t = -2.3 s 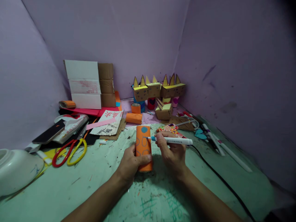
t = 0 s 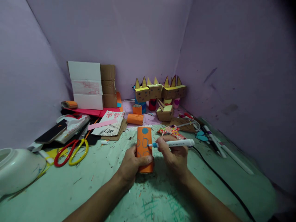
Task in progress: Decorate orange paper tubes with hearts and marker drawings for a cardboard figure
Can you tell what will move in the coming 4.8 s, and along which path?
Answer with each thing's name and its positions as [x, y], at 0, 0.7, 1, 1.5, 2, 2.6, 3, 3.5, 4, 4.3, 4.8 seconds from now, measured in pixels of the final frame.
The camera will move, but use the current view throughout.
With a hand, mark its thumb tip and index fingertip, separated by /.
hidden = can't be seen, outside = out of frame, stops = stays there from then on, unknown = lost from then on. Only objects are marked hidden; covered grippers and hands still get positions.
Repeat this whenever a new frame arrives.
white marker with blue tip: [173, 144] [173, 142] [177, 143] [174, 143] [174, 142] [172, 144] [174, 143] [172, 145] [172, 144] [175, 145] [179, 144]
right hand: [158, 139]/[157, 145] [159, 138]/[157, 143] [162, 137]/[159, 142] [160, 138]/[158, 144] [160, 138]/[158, 142] [159, 140]/[157, 146] [159, 138]/[157, 143] [158, 140]/[156, 146] [158, 140]/[156, 146] [161, 138]/[158, 145] [164, 137]/[161, 142]

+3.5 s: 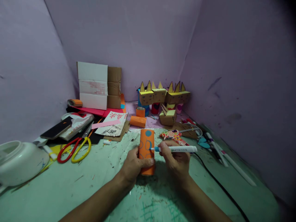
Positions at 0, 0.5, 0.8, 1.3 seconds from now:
white marker with blue tip: [175, 149] [175, 149] [178, 149] [182, 148]
right hand: [161, 144]/[159, 149] [161, 144]/[159, 149] [164, 142]/[161, 149] [168, 141]/[164, 145]

